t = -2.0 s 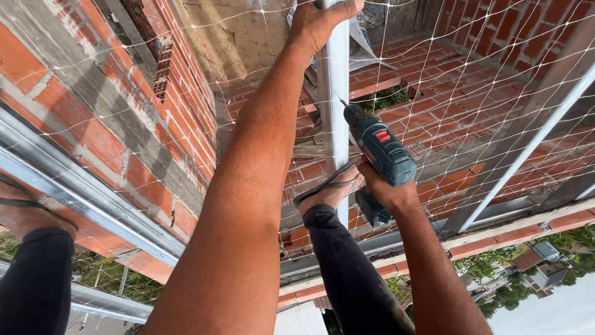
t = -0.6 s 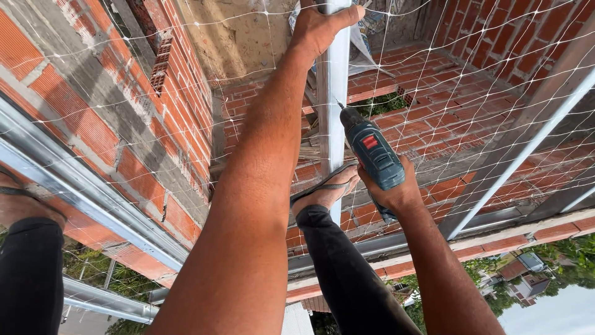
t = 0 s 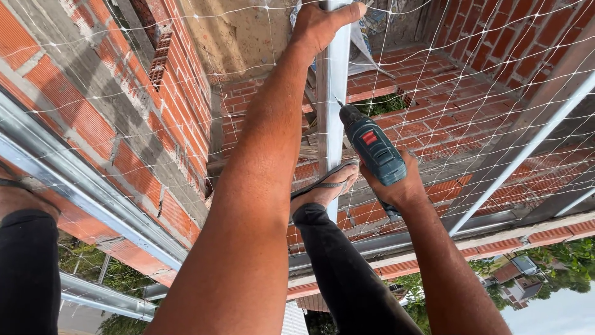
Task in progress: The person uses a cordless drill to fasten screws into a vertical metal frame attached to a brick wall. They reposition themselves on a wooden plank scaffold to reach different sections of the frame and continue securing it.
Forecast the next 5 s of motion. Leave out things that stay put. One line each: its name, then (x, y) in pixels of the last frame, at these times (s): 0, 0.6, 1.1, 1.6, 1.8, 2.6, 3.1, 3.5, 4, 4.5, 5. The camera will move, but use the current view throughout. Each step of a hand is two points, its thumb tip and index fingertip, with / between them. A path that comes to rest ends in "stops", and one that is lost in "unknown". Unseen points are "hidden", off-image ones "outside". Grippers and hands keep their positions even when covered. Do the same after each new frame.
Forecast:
teal cordless drill: (375, 150) (379, 147) (383, 151) (384, 157) (385, 152) (365, 160) (370, 163) (360, 163) (354, 165) (377, 159) (376, 151)
left hand: (361, 13)/(340, 2) (352, 46)/(323, 28) (359, 108)/(368, 119) (367, 114)/(366, 129) (371, 111)/(365, 124) (369, 120)/(359, 124) (369, 121)/(374, 133) (364, 127)/(359, 130) (365, 136)/(350, 130) (408, 180)/(366, 115) (407, 164)/(405, 154)
right hand: (361, 168)/(379, 163) (364, 165)/(373, 158) (362, 168)/(377, 171) (362, 168)/(368, 171) (360, 167)/(361, 174) (357, 173)/(368, 169) (359, 173)/(370, 172) (354, 175)/(367, 173) (350, 179)/(363, 170) (357, 166)/(369, 163) (357, 162)/(369, 159)

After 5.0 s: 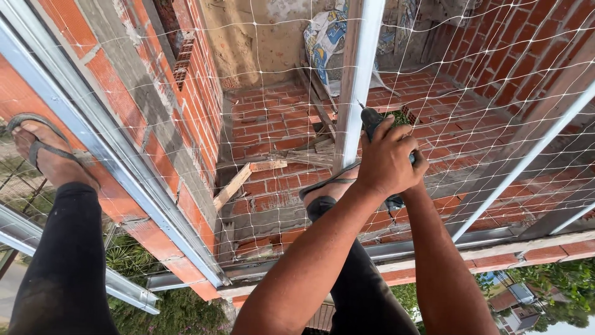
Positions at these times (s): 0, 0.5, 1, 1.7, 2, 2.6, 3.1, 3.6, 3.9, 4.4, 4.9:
left hand: (418, 158)/(416, 150) (416, 157)/(415, 151) (417, 156)/(416, 149) (415, 158)/(414, 152) (417, 158)/(415, 153) (417, 157)/(415, 151) (361, 102)/(354, 98) (379, 71)/(351, 56) (380, 70)/(353, 57) (379, 72)/(349, 59) (379, 72)/(348, 59)
right hand: (372, 160)/(382, 158) (392, 179)/(402, 176) (394, 184)/(403, 181) (397, 189)/(407, 185) (396, 188)/(405, 184) (377, 168)/(389, 164) (373, 158)/(385, 154) (375, 164)/(378, 162) (373, 165)/(380, 158) (376, 166)/(382, 157) (376, 166)/(382, 163)

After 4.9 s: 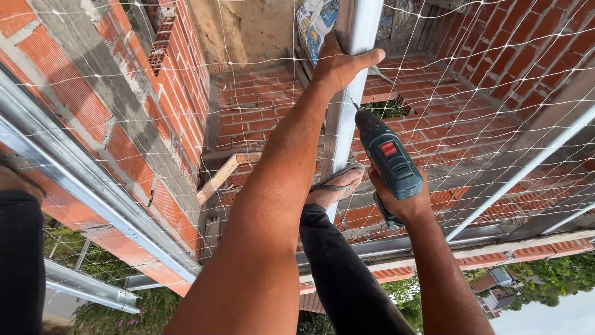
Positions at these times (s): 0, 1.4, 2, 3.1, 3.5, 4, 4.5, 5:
teal cordless drill: (390, 160) (385, 159) (388, 154) (403, 216) (375, 245) outside outside outside
left hand: (378, 55)/(341, 37) (377, 55)/(340, 36) (333, 104)/(330, 106) (326, 99)/(337, 91) (330, 101)/(339, 90) (341, 99)/(347, 92) (328, 103)/(342, 92) (323, 94)/(334, 88)
right hand: (370, 173)/(377, 168) (373, 173)/(384, 174) (365, 164)/(379, 169) (381, 222)/(384, 224) (356, 252)/(358, 252) outside outside outside

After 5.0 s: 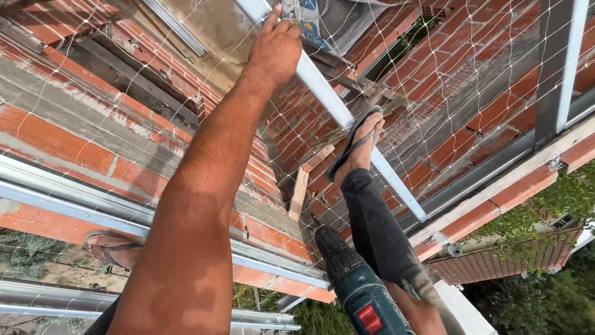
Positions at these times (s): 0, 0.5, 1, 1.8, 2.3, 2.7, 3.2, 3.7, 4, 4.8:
teal cordless drill: (364, 302) (357, 306) (367, 294) (342, 52) (342, 56) (344, 56) (342, 60) (336, 62) (340, 61) (337, 53)
left hand: (289, 62)/(295, 49) (284, 58)/(290, 48) (281, 48)/(292, 38) (264, 83)/(272, 69) (274, 67)/(281, 66) (280, 62)/(283, 64) (288, 52)/(291, 53) (294, 46)/(296, 47) (292, 48)/(294, 49) (290, 49)/(291, 51)
right hand: (368, 319)/(378, 276) (358, 320)/(359, 280) (374, 308)/(379, 266) (335, 85)/(334, 82) (336, 90)/(337, 86) (337, 91)/(339, 82) (343, 85)/(363, 76) (329, 88)/(349, 81) (333, 88)/(351, 80) (326, 75)/(340, 82)

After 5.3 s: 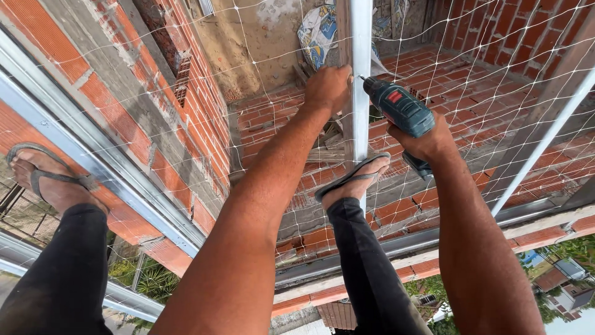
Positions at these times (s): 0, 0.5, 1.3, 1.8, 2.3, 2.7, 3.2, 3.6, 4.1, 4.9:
teal cordless drill: (402, 109) (398, 162) (33, 309) outside hidden hidden outside outside outside outside
left hand: (348, 84)/(346, 83) (143, 194)/(153, 165) outside outside outside outside unknown
right hand: (390, 131)/(407, 128) (377, 187)/(381, 180) outside outside unknown

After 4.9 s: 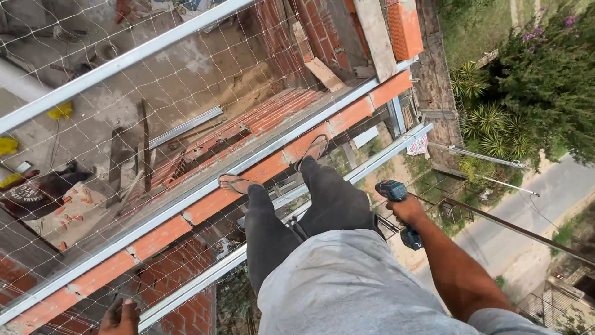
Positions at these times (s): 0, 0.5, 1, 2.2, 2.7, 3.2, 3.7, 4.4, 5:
teal cordless drill: (394, 193) (425, 184) (453, 199) hidden (541, 125) (506, 72) (442, 93) stops
long pale wooden plank: (372, 28) (372, 28) (372, 28) (372, 28) (372, 28) (372, 28) (372, 28) (370, 20) (369, 4)
left hand: (128, 296)/(122, 300) (193, 180)/(180, 175) (300, 57)/(284, 44) (359, 89)/(344, 91) (385, 86)/(367, 91) (392, 70)/(378, 74) (368, 56)/(352, 61) (357, 56)/(350, 58) (362, 63)/(350, 63)
right hand: (388, 206)/(392, 212) (417, 194)/(417, 194) (443, 204)/(442, 208) unknown

